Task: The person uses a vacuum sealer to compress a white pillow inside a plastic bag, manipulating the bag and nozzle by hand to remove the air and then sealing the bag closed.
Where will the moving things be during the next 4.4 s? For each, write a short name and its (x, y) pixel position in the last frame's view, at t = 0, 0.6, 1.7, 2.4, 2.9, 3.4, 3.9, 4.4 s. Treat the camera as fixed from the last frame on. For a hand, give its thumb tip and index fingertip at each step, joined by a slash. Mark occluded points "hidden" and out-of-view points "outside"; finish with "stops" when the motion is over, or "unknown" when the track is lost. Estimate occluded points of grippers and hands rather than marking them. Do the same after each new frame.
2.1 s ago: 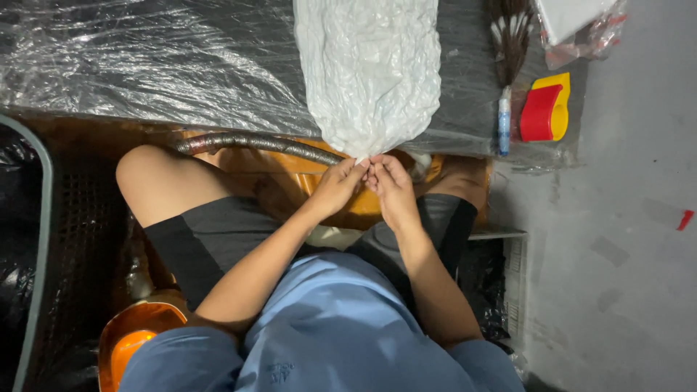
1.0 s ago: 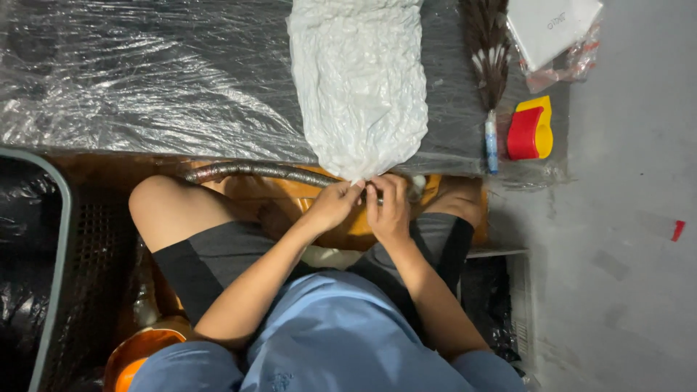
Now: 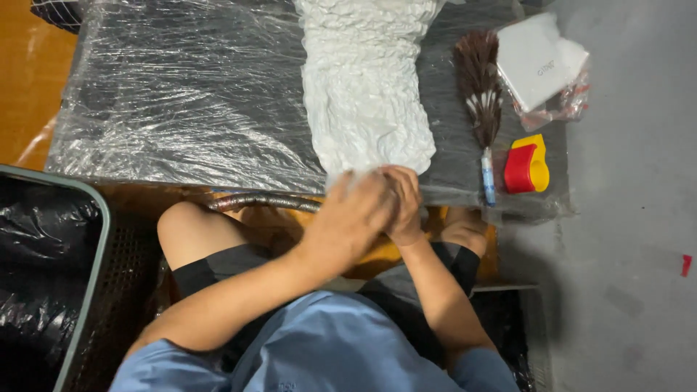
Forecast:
white pillow in a clear plastic bag: (365, 78) (371, 74) (369, 66) (370, 59) (374, 45) (383, 39) (374, 46) (364, 100)
left hand: (377, 211)/(389, 188) (377, 157)/(387, 143) (368, 144)/(368, 113) (359, 152)/(362, 107) (380, 122)/(365, 88) (383, 108)/(374, 38) (370, 108)/(361, 55) (364, 168)/(360, 120)
right hand: (373, 185)/(378, 173) (382, 169)/(396, 161) (376, 154)/(376, 126) (372, 148)/(383, 99) (386, 114)/(393, 77) (396, 72)/(405, 59) (370, 115)/(395, 48) (373, 174)/(388, 107)

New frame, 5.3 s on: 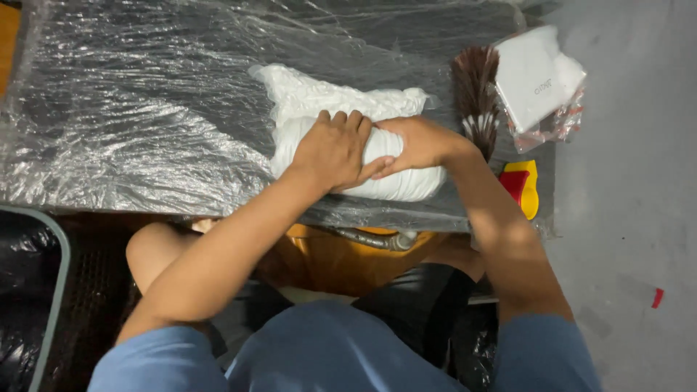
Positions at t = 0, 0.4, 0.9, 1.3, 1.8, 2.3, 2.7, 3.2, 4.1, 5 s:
white pillow in a clear plastic bag: (354, 139) (352, 140) (346, 135) (349, 135) (360, 144) (361, 156) (357, 159) (360, 170) (361, 177) (363, 180)
left hand: (384, 160)/(363, 123) (384, 148)/(360, 124) (383, 143)/(358, 120) (388, 140)/(362, 92) (383, 155)/(363, 106) (389, 191)/(366, 127) (413, 141)/(366, 121) (364, 224)/(360, 132) (357, 231)/(363, 152) (357, 230)/(361, 149)
right hand: (382, 177)/(374, 134) (388, 94)/(364, 80) (350, 90)/(365, 98) (356, 100)/(366, 102) (369, 156)/(383, 113) (373, 206)/(380, 129) (365, 216)/(381, 146) (364, 225)/(378, 148) (378, 178)/(391, 121) (373, 205)/(387, 139)

